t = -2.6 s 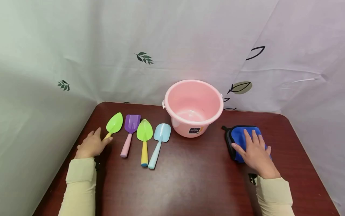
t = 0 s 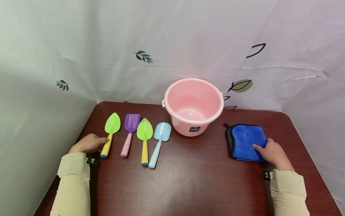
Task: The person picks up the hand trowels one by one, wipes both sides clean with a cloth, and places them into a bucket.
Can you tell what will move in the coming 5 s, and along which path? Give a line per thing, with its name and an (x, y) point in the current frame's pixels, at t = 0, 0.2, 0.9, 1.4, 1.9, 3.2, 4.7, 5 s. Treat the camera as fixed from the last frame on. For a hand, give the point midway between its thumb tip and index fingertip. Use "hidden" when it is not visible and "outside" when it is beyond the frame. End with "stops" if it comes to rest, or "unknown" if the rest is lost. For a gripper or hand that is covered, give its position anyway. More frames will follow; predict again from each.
green trowel with yellow handle: (111, 134) (110, 134) (110, 135) (109, 132) (109, 132) (139, 142) (181, 148) (185, 148)
blue cloth with black trim: (246, 142) (247, 142) (248, 141) (252, 135) (259, 129) (243, 131) (220, 137) (215, 140)
left hand: (101, 145) (101, 145) (101, 142) (100, 139) (100, 140) (127, 151) (169, 156) (172, 155)
right hand: (263, 144) (263, 145) (264, 141) (266, 134) (271, 129) (254, 133) (225, 138) (219, 143)

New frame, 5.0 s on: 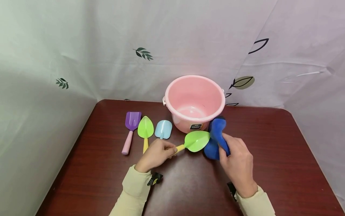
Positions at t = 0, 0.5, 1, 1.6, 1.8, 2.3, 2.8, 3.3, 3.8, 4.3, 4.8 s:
blue cloth with black trim: (217, 137) (212, 136) (209, 139) (206, 143) (205, 144) (204, 145) (205, 144) (206, 143) (206, 141) (204, 139) (213, 138)
left hand: (173, 153) (176, 152) (177, 152) (175, 150) (174, 150) (173, 151) (172, 150) (169, 149) (168, 149) stops
right hand: (220, 140) (209, 144) (199, 147) (187, 153) (186, 157) (190, 154) (193, 153) (196, 151) (200, 150) (210, 147) (218, 143)

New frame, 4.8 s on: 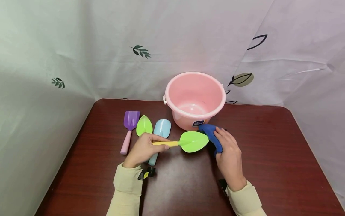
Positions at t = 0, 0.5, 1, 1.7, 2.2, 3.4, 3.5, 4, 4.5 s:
blue cloth with black trim: (213, 136) (216, 136) (208, 138) (199, 144) (200, 145) (205, 142) (206, 142) (208, 140) (204, 137)
left hand: (166, 147) (168, 149) (169, 149) (172, 148) (174, 148) (173, 149) (173, 149) (171, 149) (170, 148)
right hand: (218, 141) (220, 139) (211, 144) (197, 152) (191, 157) (196, 153) (196, 152) (200, 150) (209, 145)

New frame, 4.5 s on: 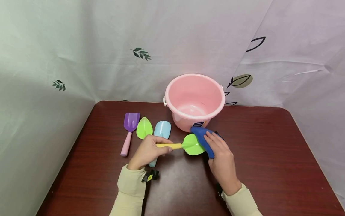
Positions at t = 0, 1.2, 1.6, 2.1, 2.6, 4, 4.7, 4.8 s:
green trowel with yellow handle: (183, 145) (185, 140) stops
blue cloth with black trim: (204, 138) (217, 137) (216, 136) (212, 138) (204, 139) (202, 142) (204, 140) (205, 139)
left hand: (170, 149) (171, 146) (173, 143) stops
right hand: (209, 146) (222, 137) (221, 139) (217, 140) (206, 146) (200, 151) (209, 148) (210, 148)

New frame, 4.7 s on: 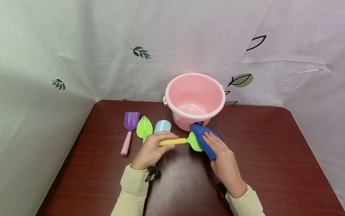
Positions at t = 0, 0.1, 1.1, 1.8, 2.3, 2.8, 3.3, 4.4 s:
blue cloth with black trim: (204, 139) (205, 139) (215, 137) (206, 137) (200, 142) (200, 142) (202, 141) (207, 139)
right hand: (209, 148) (210, 147) (221, 140) (210, 143) (200, 150) (200, 152) (202, 150) (213, 145)

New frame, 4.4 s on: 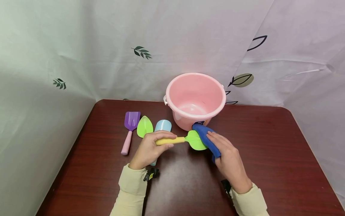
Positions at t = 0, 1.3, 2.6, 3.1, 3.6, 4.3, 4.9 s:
green trowel with yellow handle: (185, 139) (179, 137) (179, 94) (181, 91) (181, 102) (183, 109) (196, 110)
blue cloth with black trim: (208, 139) (219, 139) stops
left hand: (173, 142) (164, 141) (164, 96) (171, 89) (179, 95) (183, 97) (158, 89)
right hand: (213, 145) (224, 140) stops

